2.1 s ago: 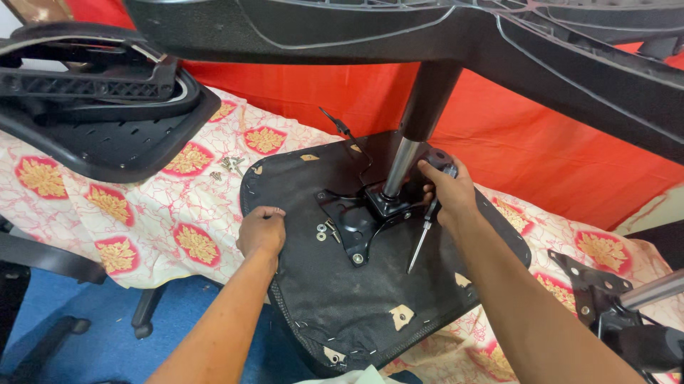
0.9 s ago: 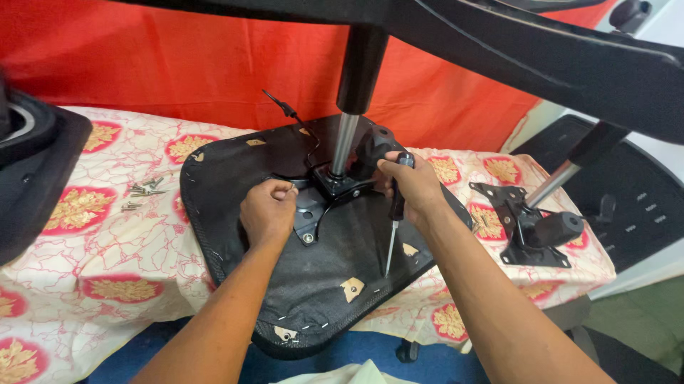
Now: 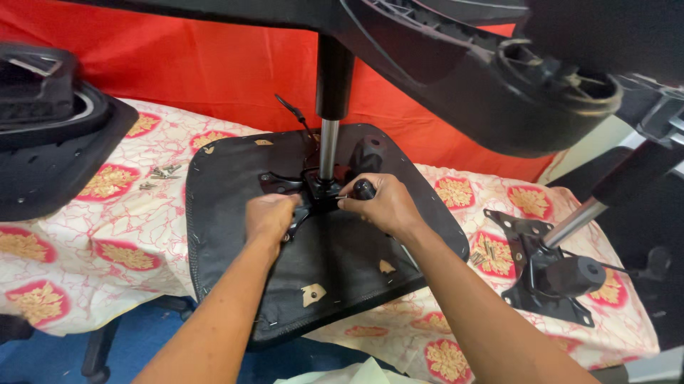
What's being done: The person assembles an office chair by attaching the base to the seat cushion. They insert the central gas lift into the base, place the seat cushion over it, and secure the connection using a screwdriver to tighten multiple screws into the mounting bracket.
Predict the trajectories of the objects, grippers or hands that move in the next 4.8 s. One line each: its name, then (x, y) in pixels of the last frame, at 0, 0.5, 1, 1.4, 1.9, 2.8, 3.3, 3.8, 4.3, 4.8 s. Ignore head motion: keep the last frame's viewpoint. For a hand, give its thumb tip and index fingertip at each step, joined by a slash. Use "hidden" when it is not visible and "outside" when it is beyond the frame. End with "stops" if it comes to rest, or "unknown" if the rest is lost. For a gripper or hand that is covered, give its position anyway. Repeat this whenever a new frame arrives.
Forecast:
black-handled screwdriver: (388, 225) (411, 215) (439, 212) (441, 220) (469, 216) (478, 216) (473, 214) (456, 218) (446, 219) (436, 225)
silver screw: (341, 197) (370, 190) (400, 189) (407, 197) (439, 187) (449, 187) (438, 184) (421, 197) (404, 199) (394, 211)
silver washer: hidden hidden hidden (387, 193) (499, 188) (518, 184) (498, 182) (458, 195) (426, 196) (409, 209)
left hand: (295, 201)/(295, 204) (252, 206)/(253, 205) (246, 210)/(232, 202) (328, 199)/(320, 191) (406, 191)/(403, 181) (422, 186)/(425, 186) (421, 187)/(422, 181) (406, 204)/(404, 195) (376, 213)/(377, 205) (384, 213)/(387, 209)
right hand: (340, 205)/(343, 199) (366, 193)/(370, 190) (397, 191)/(398, 188) (405, 197)/(396, 194) (438, 190)/(428, 183) (450, 189)/(436, 177) (439, 189)/(432, 183) (418, 199)/(413, 191) (405, 199)/(403, 196) (395, 209)/(392, 207)

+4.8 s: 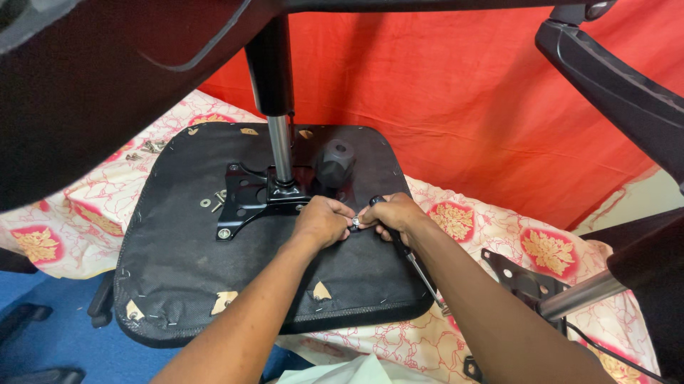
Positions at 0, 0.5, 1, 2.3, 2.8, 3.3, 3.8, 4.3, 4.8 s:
black-handled screwdriver: (404, 249) (402, 248) (403, 248) (377, 211) (372, 211) (403, 227) (374, 170) (369, 172) (368, 171)
right hand: (362, 220)/(360, 218) (364, 218)/(362, 215) (362, 215)/(359, 214) (355, 220)/(358, 213) (354, 217)/(361, 213) (365, 191)/(369, 195) (369, 127)/(378, 121) stops

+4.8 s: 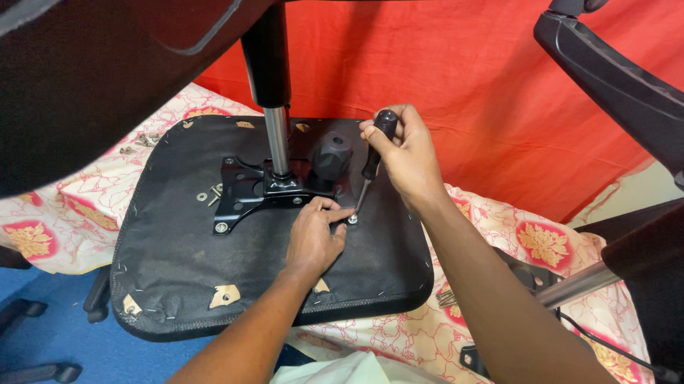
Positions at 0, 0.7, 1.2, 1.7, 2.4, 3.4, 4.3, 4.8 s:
left hand: (344, 228)/(352, 210) (344, 229)/(350, 212) (356, 216)/(352, 212) (360, 205)/(356, 198) (330, 179)/(304, 179) (294, 83)/(256, 67) (375, 176)/(358, 159) (368, 169)/(359, 150)
right hand: (370, 128)/(378, 120) (364, 134)/(376, 122) (355, 143)/(360, 119) (349, 140)/(364, 122) (361, 136)/(357, 118) (360, 136)/(357, 119) (354, 141)/(368, 129) (367, 140)/(369, 119)

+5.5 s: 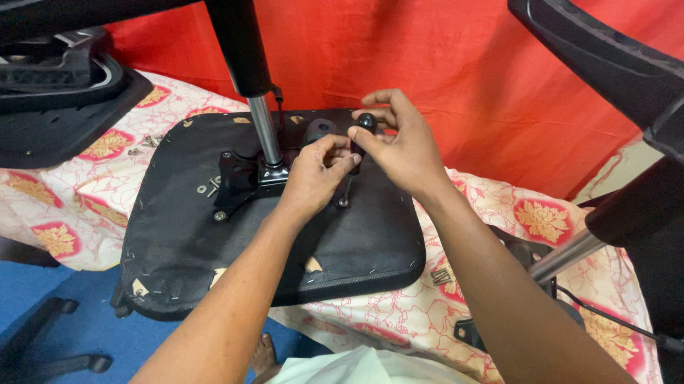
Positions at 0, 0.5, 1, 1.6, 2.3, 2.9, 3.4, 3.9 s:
left hand: (358, 162)/(352, 151) (355, 167)/(351, 144) (360, 163)/(351, 133) (360, 160)/(353, 137) (360, 160)/(349, 131) (366, 167)/(360, 145) stops
right hand: (353, 132)/(364, 109) (342, 143)/(339, 124) (340, 138)/(346, 110) (336, 143)/(352, 123) (342, 141)/(347, 121) (343, 147)/(367, 129) (342, 147)/(354, 131) (333, 153)/(357, 124)

